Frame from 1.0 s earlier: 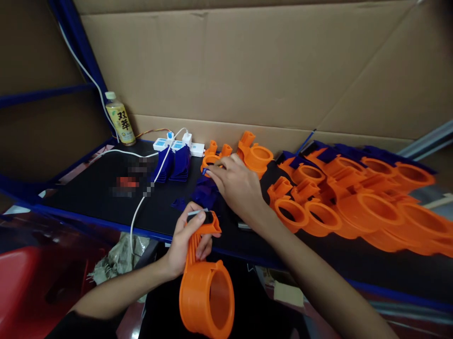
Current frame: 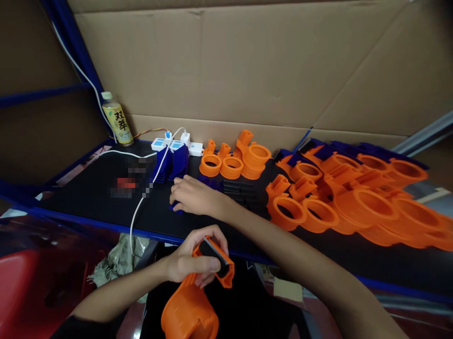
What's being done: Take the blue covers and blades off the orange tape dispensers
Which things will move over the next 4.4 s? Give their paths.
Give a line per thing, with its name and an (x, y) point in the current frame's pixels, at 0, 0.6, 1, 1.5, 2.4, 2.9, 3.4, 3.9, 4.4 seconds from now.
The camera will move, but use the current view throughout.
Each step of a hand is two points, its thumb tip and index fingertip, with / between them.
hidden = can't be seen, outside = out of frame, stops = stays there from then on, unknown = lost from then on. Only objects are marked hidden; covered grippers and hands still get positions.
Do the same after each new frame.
orange tape dispenser: (193, 301) (183, 298) (201, 283) (204, 277) (204, 273) (210, 277) (205, 276) (207, 257) (192, 240)
serrated metal blade: (217, 251) (203, 225) (195, 211) (208, 227) (245, 224) (247, 225) stops
black plastic roller: (215, 259) (195, 235) (202, 218) (206, 232) (208, 220) (220, 223) (233, 176) (238, 180) (238, 180)
left hand: (217, 260)/(221, 252) (187, 224)/(200, 227) (197, 213)/(201, 212) (221, 233)/(216, 226) (211, 216)/(212, 214) (218, 223)/(217, 216) (212, 217)/(213, 214) (195, 203)/(198, 201) (170, 197)/(162, 179)
right hand: (174, 206)/(173, 204) (204, 222)/(203, 226) (221, 221)/(211, 200) (222, 230)/(218, 231) (260, 226)/(251, 225) (234, 227)/(222, 217) (236, 176)/(232, 174) (228, 224)/(218, 202) (200, 265)/(191, 217)

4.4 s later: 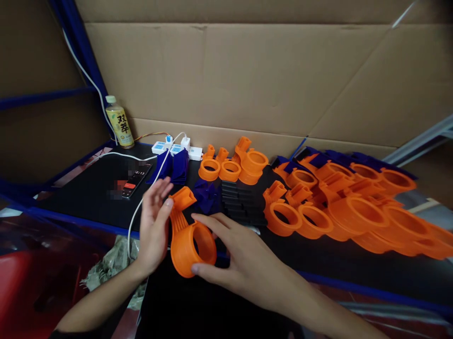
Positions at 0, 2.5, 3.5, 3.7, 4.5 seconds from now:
orange tape dispenser: (191, 240) (274, 174) stops
orange tape dispenser: (332, 168) (330, 161) (214, 267) (208, 277) (181, 263)
small blue side cover: hidden hidden (198, 221) (199, 221) (173, 212)
large blue cover plate: hidden (312, 148) hidden hidden (188, 170)
left hand: (170, 199)/(163, 181) (190, 203)/(192, 197) (205, 223)/(204, 209) (205, 226)/(205, 214) (173, 207)/(195, 203)
right hand: (197, 267)/(190, 219) (323, 156)/(341, 148) (216, 235)/(211, 220) (220, 238)/(210, 224) (189, 163)/(189, 152)

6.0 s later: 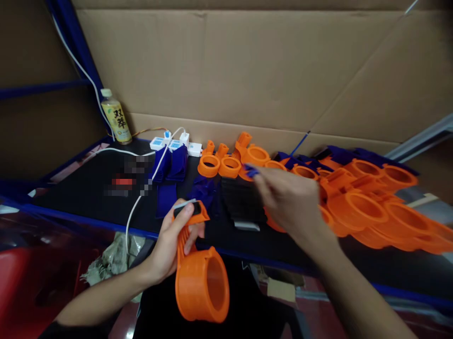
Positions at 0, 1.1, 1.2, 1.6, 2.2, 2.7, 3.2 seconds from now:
orange tape dispenser: (200, 275) (204, 280) (202, 280) (202, 280) (204, 281) (209, 278) (208, 277)
serrated metal blade: (185, 202) (211, 220) (228, 223) (240, 226) (243, 226) stops
black plastic roller: (193, 209) (207, 224) (208, 223) (208, 224) (207, 225) (253, 182) (245, 182)
left hand: (193, 205)/(195, 217) (218, 225)/(215, 220) (217, 224)/(214, 219) (217, 224)/(214, 219) (220, 227)/(216, 221) (217, 221)/(215, 218) (214, 219)/(213, 218)

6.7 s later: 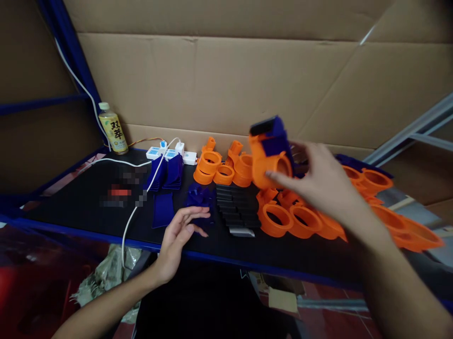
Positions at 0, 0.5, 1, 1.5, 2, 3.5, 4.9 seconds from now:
orange tape dispenser: hidden (212, 276) (210, 283) (195, 287) (193, 298) (208, 285) (199, 275)
small blue side cover: hidden (197, 228) (198, 228) (180, 252) (183, 273) (203, 222) (216, 196)
large blue cover plate: hidden (212, 238) (217, 245) (227, 219) (166, 205) (163, 208) (163, 208)
serrated metal blade: hidden hidden hidden (174, 232) (178, 248) (192, 214) (183, 211)
left hand: (192, 222)/(200, 207) (197, 230)/(198, 218) (196, 228)/(200, 221) (180, 246)/(191, 227) (182, 277)/(199, 241) (196, 213)/(197, 220) (186, 209)/(190, 218)

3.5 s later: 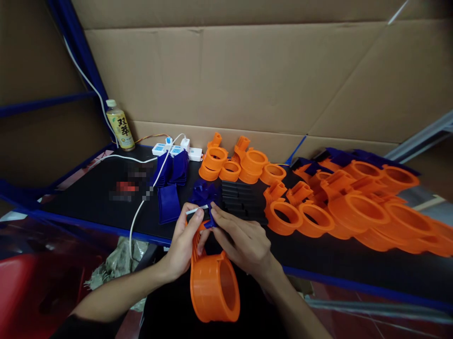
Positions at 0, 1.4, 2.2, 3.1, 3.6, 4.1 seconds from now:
small blue side cover: (208, 218) (222, 192) hidden hidden hidden hidden
serrated metal blade: (197, 209) (189, 206) (205, 216) (242, 228) (247, 228) (247, 228)
black plastic roller: hidden (196, 211) (205, 221) (215, 228) (243, 215) (238, 213)
left hand: (201, 208)/(203, 216) (191, 204)/(195, 214) (210, 218)/(208, 218) (220, 226)/(217, 221) (217, 220)/(215, 219) (211, 217)/(213, 215)
right hand: (219, 225)/(209, 213) (234, 197)/(226, 186) (224, 208)/(212, 201) (250, 229)/(241, 221) (252, 223)/(243, 212) (248, 219)/(240, 209)

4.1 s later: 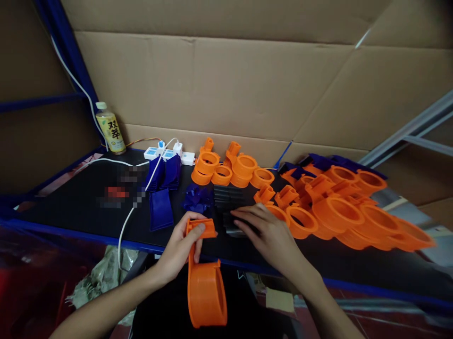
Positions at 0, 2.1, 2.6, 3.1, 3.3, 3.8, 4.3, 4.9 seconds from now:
orange tape dispenser: (205, 284) (286, 180) stops
orange tape dispenser: (340, 175) (344, 174) (336, 161) (326, 146) (295, 172) (225, 273) (207, 289) (196, 280)
large blue cover plate: hidden hidden hidden (330, 130) (288, 153) (228, 242) (229, 249) (231, 257)
left hand: (203, 221)/(205, 219) (205, 226)/(214, 224) (206, 226)/(214, 225) (208, 230)/(216, 226) (210, 238)/(217, 218) (196, 233)/(210, 219) (213, 235)/(211, 223) (189, 222)/(202, 218)
right hand: (240, 223)/(231, 213) (336, 160)/(353, 170) unknown

